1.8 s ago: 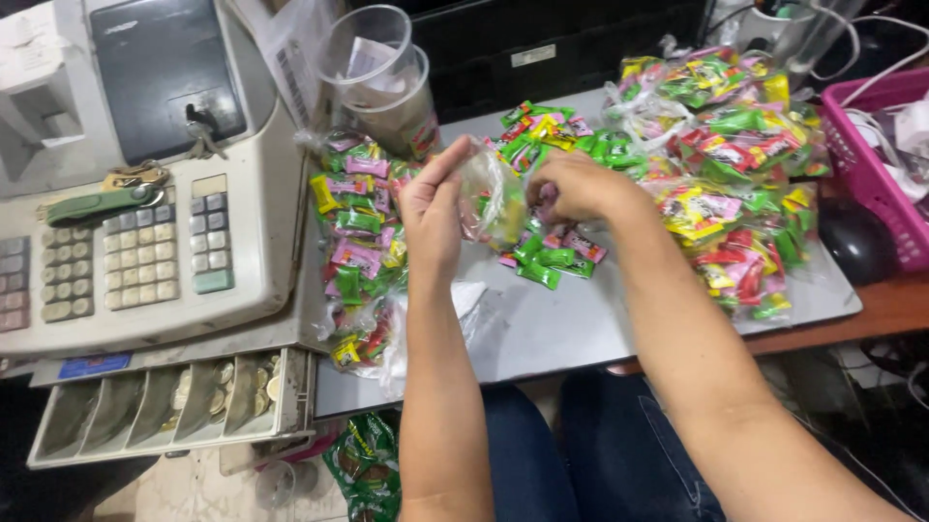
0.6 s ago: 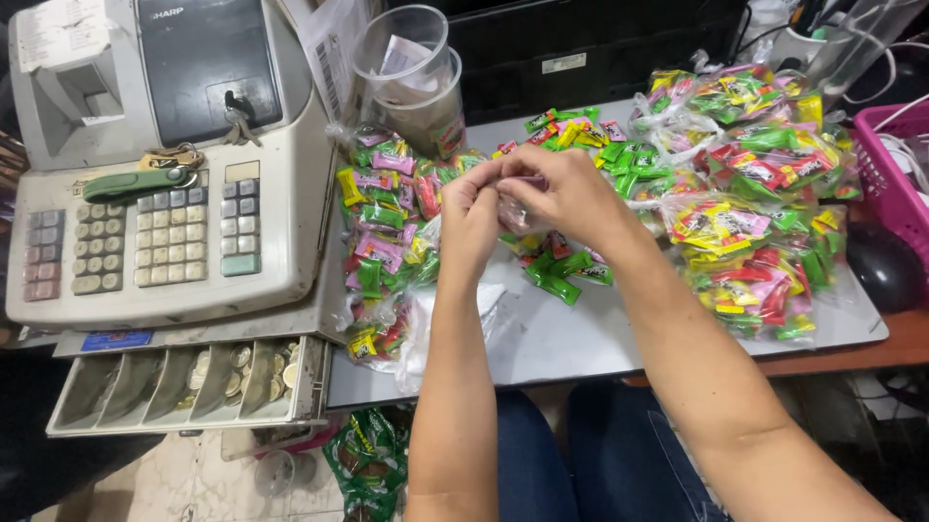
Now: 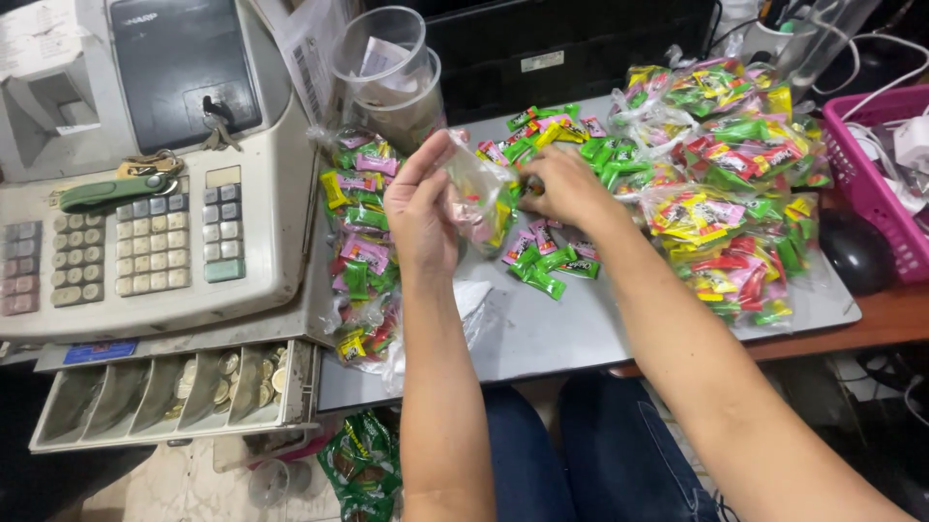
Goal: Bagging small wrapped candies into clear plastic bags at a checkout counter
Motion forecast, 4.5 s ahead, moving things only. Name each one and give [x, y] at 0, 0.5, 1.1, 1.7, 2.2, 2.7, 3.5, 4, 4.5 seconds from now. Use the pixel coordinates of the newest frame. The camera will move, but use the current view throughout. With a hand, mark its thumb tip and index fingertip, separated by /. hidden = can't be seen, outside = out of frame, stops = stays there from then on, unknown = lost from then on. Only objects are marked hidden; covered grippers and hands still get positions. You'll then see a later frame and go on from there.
clear plastic bag of candies: [476, 196] [483, 194] [481, 208] [469, 206] [483, 212] [477, 214] [469, 202] stops
green wrapped candy: [533, 184] [534, 115] [453, 166] [456, 191] hidden hidden hidden hidden hidden
green wrapped candy: hidden hidden hidden [542, 153] [490, 174] [477, 177] hidden hidden hidden
yellow wrapped candy: hidden hidden hidden hidden hidden hidden [541, 166] [452, 194] hidden
left hand: [448, 177]/[442, 134] [457, 182]/[455, 138] [431, 183]/[435, 145] [421, 190]/[422, 151] [444, 180]/[452, 141] [452, 180]/[464, 143] [419, 175]/[418, 142] [429, 180]/[429, 140] [441, 178]/[417, 139]
right hand: [526, 206]/[518, 184] [534, 119]/[540, 97] [524, 127]/[517, 122] [537, 164]/[533, 161] [490, 160]/[471, 155] [480, 170]/[445, 146] [544, 176]/[539, 166] [513, 146]/[500, 130] [530, 165]/[523, 168]

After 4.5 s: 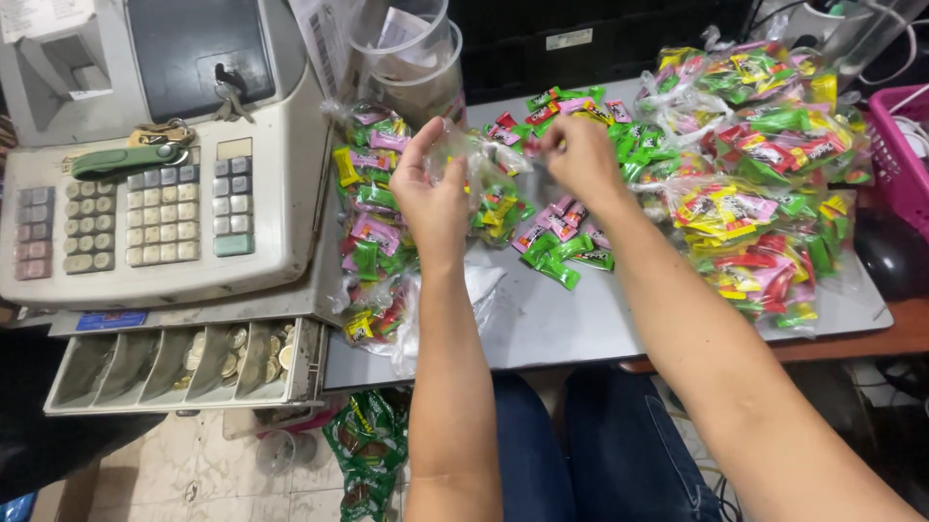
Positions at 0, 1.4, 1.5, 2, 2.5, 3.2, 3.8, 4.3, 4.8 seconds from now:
clear plastic bag of candies: [491, 191] [478, 194] [482, 192] [490, 187] [485, 211] [484, 214] [487, 216] [500, 194] [525, 356]
green wrapped candy: hidden [567, 186] [572, 198] [564, 148] [465, 170] hidden hidden hidden hidden
pink wrapped candy: hidden [553, 227] [553, 227] [549, 117] hidden hidden [482, 172] hidden hidden
left hand: [460, 160]/[437, 118] [434, 164]/[437, 126] [443, 163]/[443, 123] [468, 156]/[475, 125] [451, 163]/[459, 125] [469, 159]/[469, 124] [468, 158]/[471, 127] [471, 150]/[476, 131] [475, 285]/[577, 266]
right hand: [551, 152]/[544, 154] [578, 202]/[553, 190] [574, 219]/[557, 207] [528, 131]/[539, 114] [475, 176]/[467, 174] [487, 184]/[464, 173] [477, 180]/[482, 162] [488, 180]/[484, 137] [520, 392]/[543, 373]

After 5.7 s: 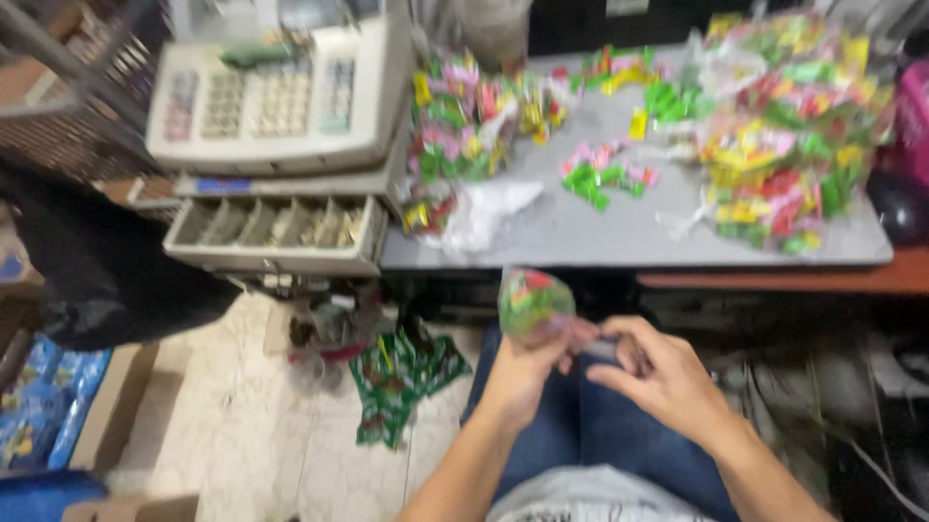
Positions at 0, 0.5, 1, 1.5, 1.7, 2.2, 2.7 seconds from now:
clear plastic bag of candies: [534, 307] [552, 292] [612, 325] [600, 397] [601, 390] [601, 381] [608, 372]
left hand: [574, 326]/[585, 335] [588, 345]/[578, 337] [588, 348]/[595, 345] [589, 350]/[606, 336] [597, 357]/[610, 339] [591, 351]/[603, 342] [600, 370]/[593, 375]
right hand: [593, 377]/[602, 336] [598, 368]/[598, 369] [606, 377]/[617, 370] [617, 361]/[617, 376] [621, 357]/[612, 368] [601, 373]/[613, 357] [604, 371]/[610, 369]

